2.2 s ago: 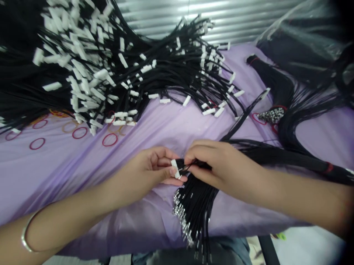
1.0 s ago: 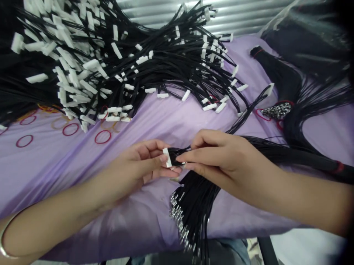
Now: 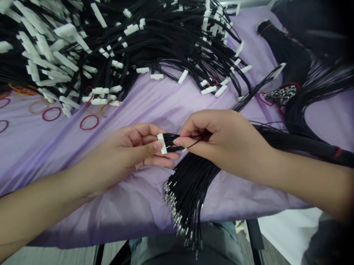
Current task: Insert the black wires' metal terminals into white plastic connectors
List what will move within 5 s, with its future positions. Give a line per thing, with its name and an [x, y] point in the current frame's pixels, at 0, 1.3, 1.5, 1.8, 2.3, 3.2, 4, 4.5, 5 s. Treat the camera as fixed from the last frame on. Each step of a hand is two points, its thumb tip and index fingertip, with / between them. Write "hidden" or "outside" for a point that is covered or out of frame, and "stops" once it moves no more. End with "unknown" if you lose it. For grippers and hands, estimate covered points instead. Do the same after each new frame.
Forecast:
black cable harness with white connectors: [237, 108] [226, 122] [228, 120] [228, 119] [239, 107] [251, 98] [237, 111] [221, 118] [232, 110]
left hand: [171, 143]/[171, 140] [169, 143]/[172, 141] [171, 143]/[174, 139] [172, 142]/[174, 140] [165, 142]/[168, 132] [170, 146]/[168, 142] [173, 148]/[168, 144] [162, 125]/[166, 115] [165, 133]/[163, 135]
right hand: [179, 142]/[187, 147] [176, 139]/[172, 148] [174, 136]/[171, 144] [173, 140]/[171, 147] [180, 141]/[173, 138] [181, 138]/[184, 141] [177, 139]/[179, 144] [182, 168]/[181, 167] [186, 143]/[184, 147]

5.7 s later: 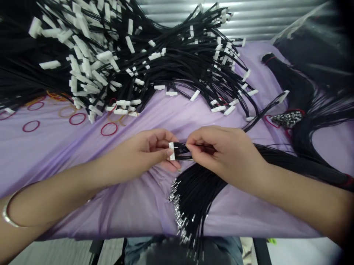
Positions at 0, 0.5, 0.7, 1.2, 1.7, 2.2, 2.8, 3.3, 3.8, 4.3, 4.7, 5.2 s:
black cable harness with white connectors: [246, 128] [237, 133] [237, 134] [237, 131] [233, 134] [242, 129] [239, 130] [239, 131] [242, 130] [239, 130] [233, 132] [229, 131]
left hand: [177, 151]/[182, 148] [178, 153]/[181, 150] [178, 153]/[181, 150] [178, 149]/[184, 146] [176, 143]/[178, 137] [177, 145]/[182, 143] [175, 145]/[181, 142] [178, 148]/[180, 141] [178, 148]/[181, 141] [177, 149]/[180, 142] [177, 150]/[180, 144] [173, 156]/[180, 144]
right hand: [191, 147]/[189, 150] [187, 146]/[186, 149] [186, 146]/[185, 149] [184, 162]/[181, 156] [193, 160]/[194, 166] [187, 138]/[188, 143] [185, 140]/[185, 144] [186, 141]/[186, 145] [188, 142]/[188, 146] [188, 142]/[188, 149] [188, 143]/[185, 149] [186, 145]/[187, 147]

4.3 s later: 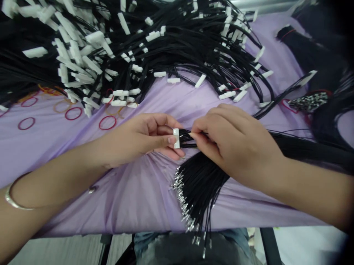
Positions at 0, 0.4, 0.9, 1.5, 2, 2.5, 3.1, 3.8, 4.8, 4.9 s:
black cable harness with white connectors: [257, 116] [250, 119] [246, 118] [253, 122] [252, 122] [258, 123] [249, 128] [243, 130] [256, 123] [261, 119]
bundle of black wires with metal terminals: [277, 144] [277, 144] [277, 144] [277, 144] [277, 144] [277, 144] [277, 144] [257, 144] [275, 139] [284, 137]
left hand: [182, 142]/[186, 134] [182, 143]/[185, 136] [178, 150]/[186, 136] [185, 149]/[185, 143] [186, 148]/[184, 142] [185, 149]/[184, 143] [192, 164]/[180, 157] [186, 151]/[174, 147] [187, 148]/[176, 146] [186, 147]/[175, 146]
right hand: [195, 133]/[195, 141] [194, 134]/[191, 141] [193, 137]/[193, 140] [192, 143]/[192, 149] [191, 140]/[191, 146] [191, 147]/[193, 149] [196, 173]/[197, 171] [225, 183]/[210, 180] [237, 160]/[217, 168] [242, 159]/[219, 157]

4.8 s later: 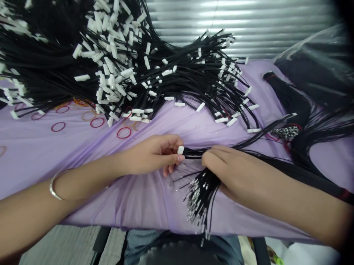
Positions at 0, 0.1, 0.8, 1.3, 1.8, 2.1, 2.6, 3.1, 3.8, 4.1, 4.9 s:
black cable harness with white connectors: [239, 146] [242, 143] [248, 143] [236, 148] [235, 150] [240, 146] [250, 140] [251, 138] [249, 141] stops
bundle of black wires with metal terminals: [254, 158] [259, 157] [263, 167] [257, 166] [265, 164] stops
left hand: [189, 159]/[180, 156] [188, 158]/[180, 157] [184, 148]/[179, 149] [185, 153]/[180, 155] [187, 158]/[184, 158] [193, 154]/[184, 159] [195, 157]/[187, 162] [193, 155]/[188, 159] [194, 156]/[190, 160] [195, 157]/[190, 160] [190, 156]/[186, 160]
right hand: [228, 173]/[212, 178] [231, 172]/[213, 169] [203, 224]/[201, 165] [198, 178]/[195, 180] [199, 180]/[200, 185] [203, 171]/[197, 173] [205, 164]/[208, 171] [205, 161]/[205, 170] [202, 161]/[206, 169] [202, 160]/[207, 169] [204, 161]/[204, 168]

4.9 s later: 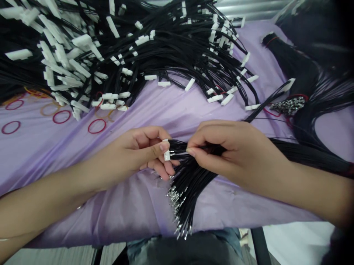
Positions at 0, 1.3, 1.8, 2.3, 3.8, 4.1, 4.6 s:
black cable harness with white connectors: [248, 120] [246, 122] [244, 121] [245, 122] [250, 122] [244, 127] [247, 127]
left hand: [176, 147]/[172, 153] [179, 149]/[171, 153] [180, 150]/[172, 154] [177, 150]/[172, 154] [183, 144]/[174, 149] [173, 137]/[169, 143] [172, 134]/[165, 140]
right hand: [194, 151]/[195, 159] [192, 154]/[194, 161] [194, 152]/[196, 162] [191, 149]/[195, 159] [187, 147]/[187, 150] [260, 117]/[243, 112] [352, 92]/[307, 86]

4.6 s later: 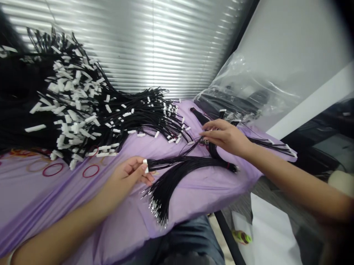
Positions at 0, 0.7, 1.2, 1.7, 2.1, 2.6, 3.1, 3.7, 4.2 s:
black cable harness with white connectors: [181, 155] [178, 154] [249, 109] [254, 134] hidden hidden hidden hidden hidden
black cable harness with white connectors: hidden hidden hidden hidden hidden [174, 108] [180, 124] [169, 150] [177, 151]
left hand: [151, 163]/[147, 168] [150, 164]/[150, 164] [171, 221]/[177, 183] [169, 219]/[173, 177] [166, 209]/[172, 201] [161, 201]/[170, 199] [140, 154]/[148, 154] [132, 147]/[135, 159] [125, 146]/[137, 150]
right hand: [205, 139]/[198, 137] [196, 138]/[192, 138] [267, 109]/[264, 107] [260, 127]/[261, 127] [163, 124]/[166, 122] [169, 114]/[172, 112] [191, 124]/[187, 123] [160, 188]/[160, 191] [162, 188]/[161, 192]

